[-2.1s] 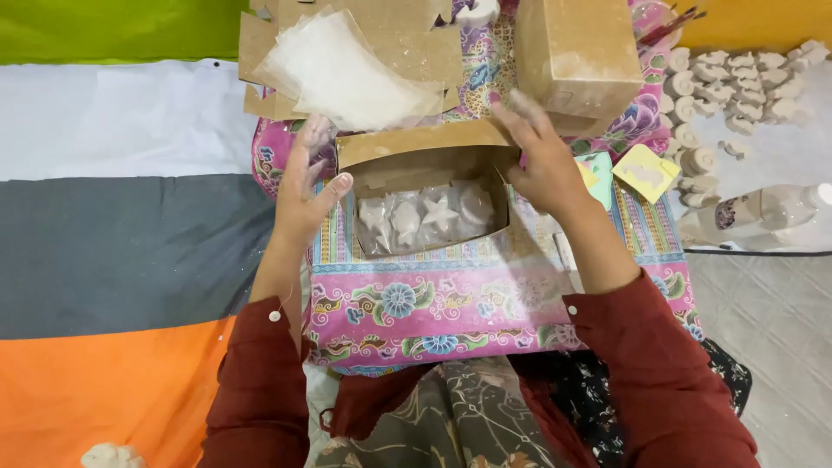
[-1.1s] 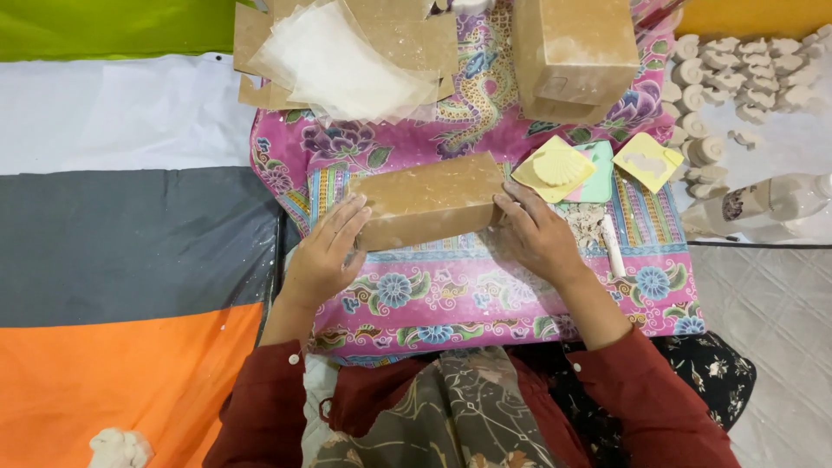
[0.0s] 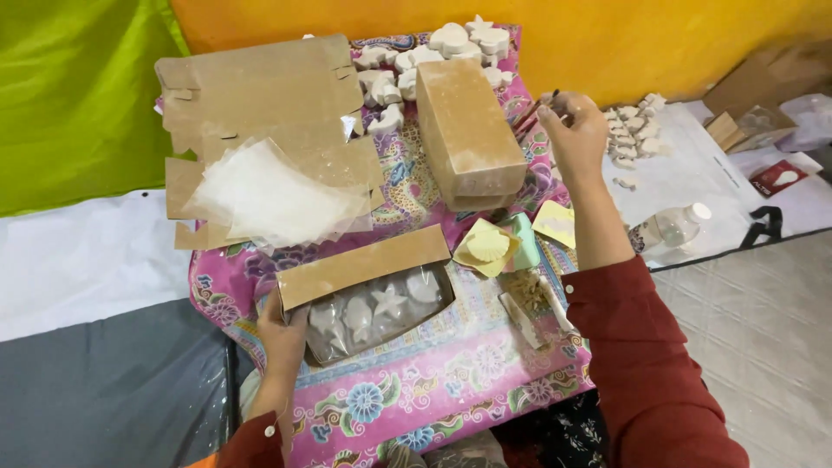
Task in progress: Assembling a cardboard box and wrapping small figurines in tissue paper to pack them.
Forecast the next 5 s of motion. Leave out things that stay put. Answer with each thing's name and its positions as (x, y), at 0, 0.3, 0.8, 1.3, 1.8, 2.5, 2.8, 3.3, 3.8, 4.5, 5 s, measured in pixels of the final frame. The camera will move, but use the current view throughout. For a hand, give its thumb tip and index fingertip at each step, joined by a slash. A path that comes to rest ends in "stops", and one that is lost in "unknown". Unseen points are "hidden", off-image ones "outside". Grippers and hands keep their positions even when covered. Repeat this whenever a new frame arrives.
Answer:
brown cardboard box of figurines: (369, 294) (363, 297) (362, 299) (362, 297) (360, 298) (360, 300) (358, 300) (373, 293) (374, 290) (346, 307) (343, 310)
thin blue paintbrush: (536, 114) (543, 107) (566, 84) (565, 81) (570, 79) (545, 110) (559, 95) (375, 331) hidden hidden hidden
left hand: (308, 302)/(291, 279) (301, 304)/(291, 286) (296, 300)/(287, 287) (297, 299)/(287, 283) (295, 299)/(288, 290) (294, 300)/(288, 290) (295, 299)/(286, 289) (297, 296)/(293, 284) (293, 300)/(293, 286) (289, 308)/(275, 297) unknown
right hand: (542, 107)/(545, 116) (549, 90)/(565, 121) (603, 50)/(590, 55) (593, 37)/(590, 73) (594, 35)/(588, 49) (550, 71)/(543, 81) (594, 42)/(590, 38) (355, 383)/(348, 376) (314, 317)/(314, 321) (600, 88)/(589, 87) (513, 130)/(515, 119)

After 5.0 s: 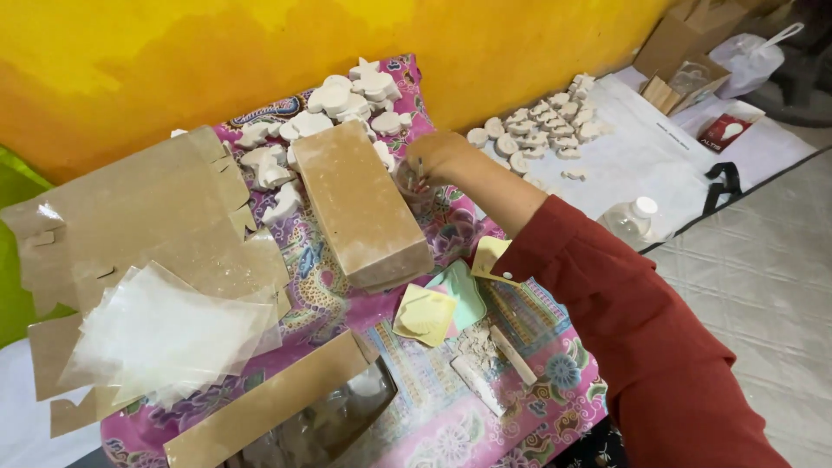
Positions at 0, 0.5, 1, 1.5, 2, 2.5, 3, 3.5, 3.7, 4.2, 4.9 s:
brown cardboard box of figurines: (294, 412) (295, 412) (309, 389) (317, 397) (304, 431) (311, 425) (315, 410) (317, 422) (319, 448) (336, 349) (346, 180)
small strip of paint pots: (419, 179) (415, 168) (374, 393) hidden hidden hidden hidden hidden hidden hidden hidden
right hand: (424, 183)/(424, 170) (419, 173)/(425, 161) (398, 396)/(391, 399) (320, 438)/(301, 423) (359, 410)/(330, 394) (391, 422)/(351, 409) (391, 417)/(354, 407) (362, 418)/(375, 378) outside/(382, 429) outside/(418, 399) (561, 436)/(572, 389)

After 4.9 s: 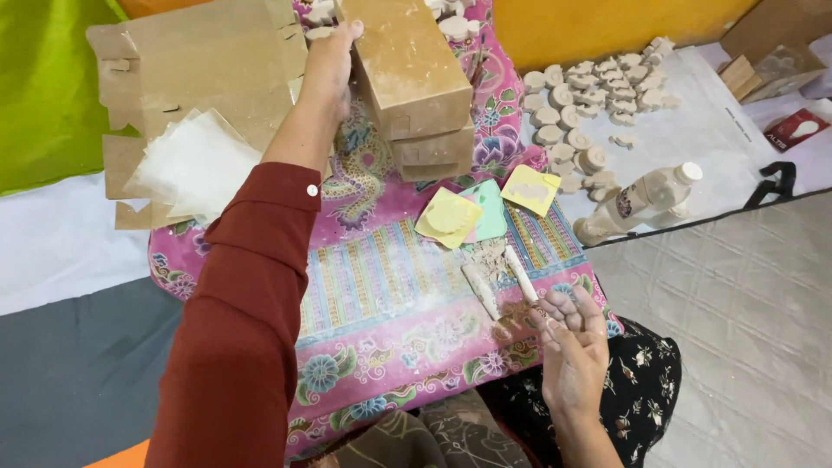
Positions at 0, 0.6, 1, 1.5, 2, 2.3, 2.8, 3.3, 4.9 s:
brown cardboard box of figurines: (407, 62) (418, 73) (416, 63) (418, 55) (390, 62) stops
fold-up brown cardboard box blank: (202, 97) (202, 97) (202, 97) (202, 97) (202, 97) (185, 101) (205, 99) (192, 106) (26, 62)
left hand: (362, 26)/(363, 44) (373, 20)/(357, 34) (376, 20)/(367, 30) (375, 30)/(365, 37) (273, 130)/(247, 116) (232, 221)/(195, 192) (221, 214)/(210, 200) (229, 213)/(225, 191) (94, 210)/(11, 185)
right hand: (555, 323)/(575, 290) (527, 316)/(542, 288) (477, 171)/(498, 131) (458, 141)/(474, 106) (426, 195)/(424, 173) (268, 124)/(272, 109) (295, 81)/(307, 49) (273, 87)/(280, 67) outside

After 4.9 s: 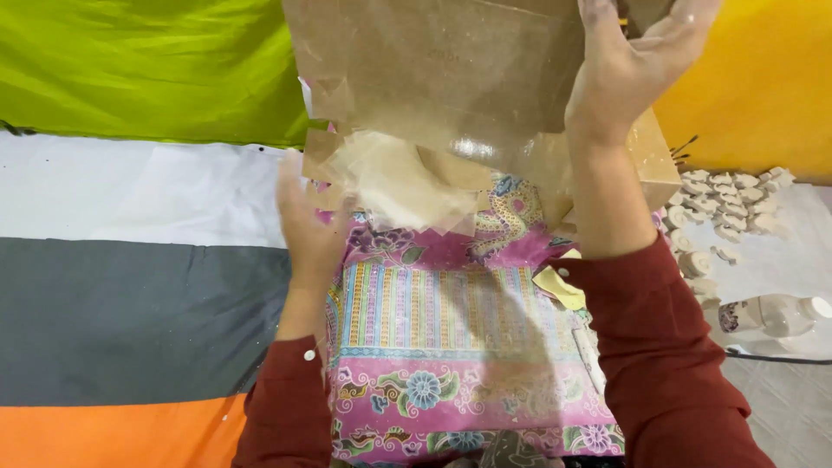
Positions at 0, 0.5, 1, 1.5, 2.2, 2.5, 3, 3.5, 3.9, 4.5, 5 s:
fold-up brown cardboard box blank: (449, 85) (445, 288) (435, 306) (437, 309) (433, 307) (432, 306) (426, 304) (426, 296) (427, 292) (436, 294) (444, 291)
left hand: (353, 194)/(297, 156) (362, 353)/(362, 347) (373, 342)/(340, 319) (531, 355)/(501, 321) (514, 347)/(504, 339) (509, 349)/(505, 347) (492, 352)/(488, 349) (342, 394)/(307, 386) (336, 396)/(323, 384) (364, 365)/(355, 358) (367, 354)/(362, 349)
right hand: outside (529, 289)/(553, 267) (547, 345)/(553, 336) (496, 396)/(513, 362) (507, 386)/(515, 371) (507, 374)/(511, 372) (504, 357)/(506, 358) (367, 363)/(374, 360) (330, 358)/(337, 354) (369, 342)/(378, 316) (373, 348)/(372, 345)

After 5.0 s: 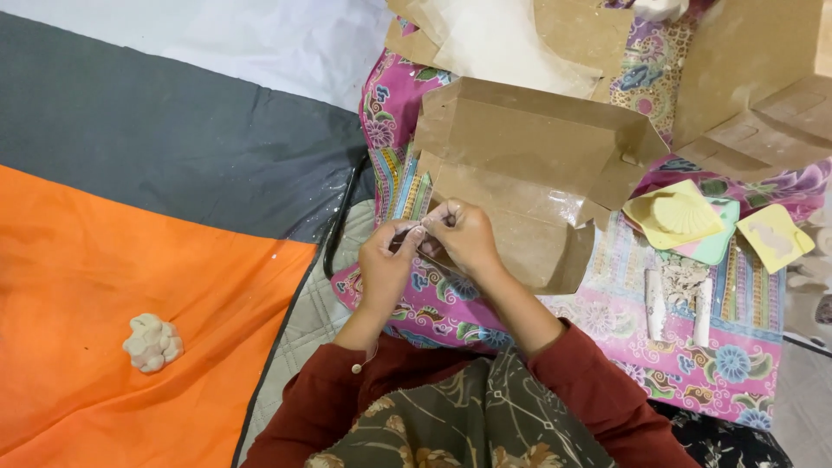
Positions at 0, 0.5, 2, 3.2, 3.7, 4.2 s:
fold-up brown cardboard box blank: (523, 185) (524, 182) (518, 184) (505, 190) (501, 198) (504, 190)
left hand: (421, 229)/(416, 224) (436, 232)/(407, 210) (586, 274)/(578, 257) (575, 263)/(567, 252) stops
right hand: (427, 227)/(426, 223) (576, 205)/(575, 199) (602, 221)/(604, 233) (588, 233)/(593, 236) (581, 234)/(590, 240) (587, 233)/(596, 234)

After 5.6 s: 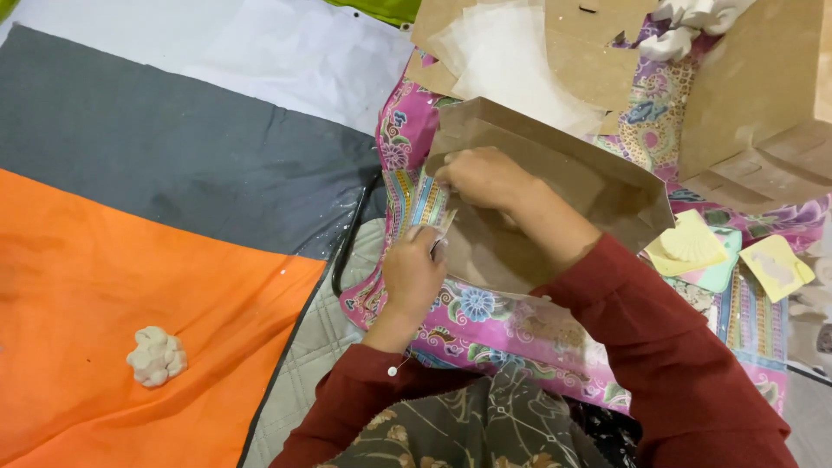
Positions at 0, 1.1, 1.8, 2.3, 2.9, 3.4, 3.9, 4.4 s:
fold-up brown cardboard box blank: (539, 198) (539, 219) (540, 235) (543, 238) (546, 234) (527, 230) stops
left hand: (442, 246)/(439, 240) (439, 237)/(436, 240) (507, 244)/(486, 230) (659, 268)/(636, 248) (607, 263)/(607, 260) (599, 274)/(584, 265) (597, 260)/(594, 258) (596, 269)/(586, 256)
right hand: (453, 186)/(449, 193) (448, 216)/(452, 221) (697, 295)/(742, 281) (644, 261)/(652, 250) (637, 268)/(638, 269) (622, 265)/(625, 270) (627, 266)/(628, 262) (616, 264)/(624, 264)

